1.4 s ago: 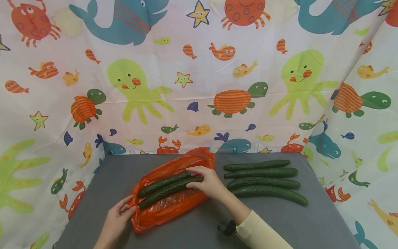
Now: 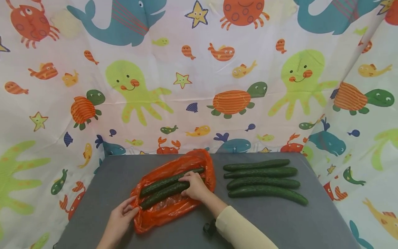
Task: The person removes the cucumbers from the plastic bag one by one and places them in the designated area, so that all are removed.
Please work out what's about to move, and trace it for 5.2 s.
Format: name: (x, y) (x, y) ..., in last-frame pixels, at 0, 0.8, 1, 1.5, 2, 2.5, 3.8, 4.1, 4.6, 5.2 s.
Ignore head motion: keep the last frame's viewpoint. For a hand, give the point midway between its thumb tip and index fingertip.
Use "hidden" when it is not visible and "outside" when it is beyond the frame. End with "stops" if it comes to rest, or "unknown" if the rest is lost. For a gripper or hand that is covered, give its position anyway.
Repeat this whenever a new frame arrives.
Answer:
long green cucumber: (172, 190) (171, 190) (170, 189) (169, 184) (167, 182) (154, 181) (176, 172) (186, 173) (198, 170) (221, 171)
right hand: (182, 185) (183, 185) (183, 184) (184, 180) (182, 178) (174, 175) (196, 168) (205, 168) (217, 168) (236, 170)

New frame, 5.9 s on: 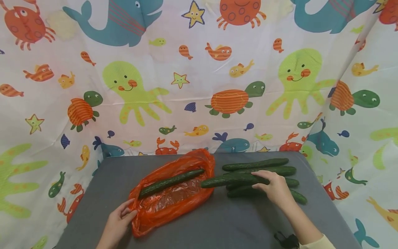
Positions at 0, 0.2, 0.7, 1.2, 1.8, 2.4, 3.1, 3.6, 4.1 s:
long green cucumber: (241, 178) (247, 181) (260, 184) (266, 191) (268, 199) stops
right hand: (253, 179) (258, 181) (269, 186) (274, 192) (275, 198) (273, 199) (258, 185) (240, 178) (217, 170)

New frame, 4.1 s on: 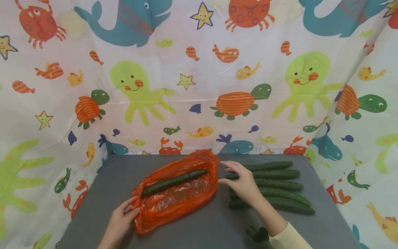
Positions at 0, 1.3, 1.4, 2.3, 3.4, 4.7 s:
long green cucumber: (175, 181) (176, 182) (176, 182) (176, 182) (171, 179) (195, 177)
right hand: (221, 171) (187, 176) (188, 177) (187, 177) (187, 173) (217, 174)

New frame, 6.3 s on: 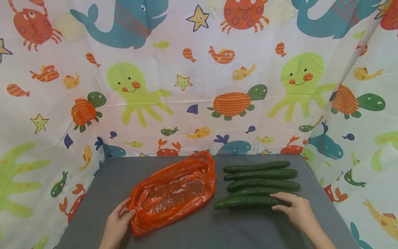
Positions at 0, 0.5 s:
long green cucumber: (254, 201) (264, 210)
right hand: (271, 200) (280, 210)

